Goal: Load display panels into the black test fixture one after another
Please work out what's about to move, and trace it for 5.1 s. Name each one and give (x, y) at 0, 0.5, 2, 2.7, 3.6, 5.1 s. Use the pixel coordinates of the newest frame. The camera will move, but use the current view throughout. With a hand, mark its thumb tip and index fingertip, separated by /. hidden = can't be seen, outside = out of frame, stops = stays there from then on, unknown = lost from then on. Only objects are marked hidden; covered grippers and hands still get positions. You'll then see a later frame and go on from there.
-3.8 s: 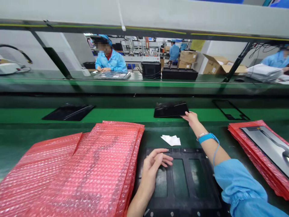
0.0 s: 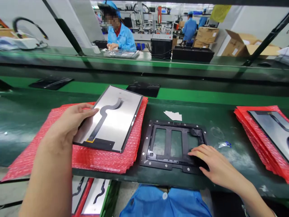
display panel with silver back and flex cable: (111, 118) (140, 143) (168, 139) (189, 130) (184, 144) (178, 142)
thin black bezel frame: (175, 145) (187, 147) (187, 147) (187, 147) hidden hidden
left hand: (100, 109)/(97, 108) (124, 134)/(119, 123) (160, 135)/(155, 132) (147, 148)/(144, 135) unknown
right hand: (203, 166)/(188, 156) (192, 149)/(186, 147) (225, 134)/(224, 129) (212, 129)/(212, 128) (197, 134)/(200, 132) (202, 131)/(211, 142)

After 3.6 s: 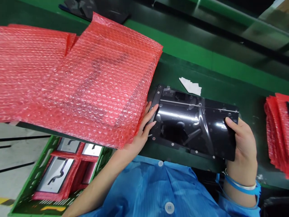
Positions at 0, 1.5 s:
display panel with silver back and flex cable: (196, 124) (190, 120)
right hand: (223, 118)/(224, 115) (223, 113)/(228, 128)

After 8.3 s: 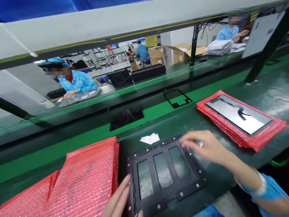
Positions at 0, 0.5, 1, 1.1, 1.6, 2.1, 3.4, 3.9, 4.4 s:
display panel with silver back and flex cable: hidden hidden (84, 204) (84, 204) (84, 204) (92, 194) (122, 201) (144, 189) (141, 180)
thin black bezel frame: (177, 98) (172, 101) (164, 105) (156, 108) (160, 166) (166, 174) (177, 160) stops
pink bubble wrap sleeve: (84, 181) outside outside outside outside stops
right hand: (184, 142)/(181, 145) (167, 111)/(169, 108) (164, 112)/(165, 109) (162, 114)/(162, 111) (188, 168)/(178, 166) (199, 181)/(187, 185) (164, 175)/(158, 173) (173, 165)/(173, 169) (207, 140)/(207, 139)

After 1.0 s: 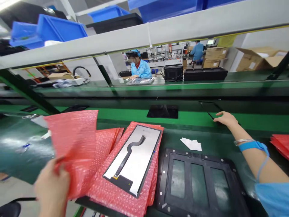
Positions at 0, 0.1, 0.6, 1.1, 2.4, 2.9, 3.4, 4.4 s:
display panel with silver back and flex cable: (134, 159) (134, 159) (134, 159) (139, 155) (174, 181) (187, 183) (179, 172) (214, 177)
thin black bezel frame: (217, 112) (208, 112) (201, 173) (200, 183) (213, 177) stops
pink bubble wrap sleeve: (88, 158) (83, 159) (88, 168) stops
right hand: (214, 120)/(215, 117) (212, 122)/(212, 118) (239, 199)/(225, 187) outside/(226, 213) (218, 188)/(209, 181) (221, 184)/(221, 187) (281, 187)/(279, 184) (242, 175)/(241, 169)

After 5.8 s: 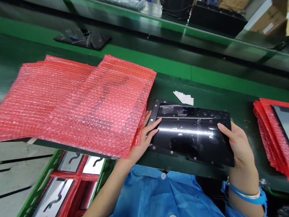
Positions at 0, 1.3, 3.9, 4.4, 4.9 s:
display panel with silver back and flex cable: (192, 133) (200, 127) (209, 116) (238, 93) (197, 66)
left hand: (156, 129)/(160, 118) (208, 164)/(217, 150) (166, 89)/(167, 104) (193, 109)/(191, 110) (168, 93)/(172, 90)
right hand: (216, 122)/(215, 121) (208, 115)/(219, 120) unknown

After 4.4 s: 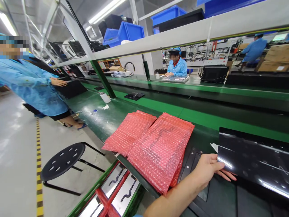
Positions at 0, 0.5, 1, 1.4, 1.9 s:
display panel with silver back and flex cable: (255, 160) (232, 127) (224, 114) (227, 112) (227, 112)
left hand: (232, 165)/(233, 167) (206, 144)/(211, 141) (213, 145)/(222, 153) (225, 151)/(229, 154) (186, 159)/(187, 144)

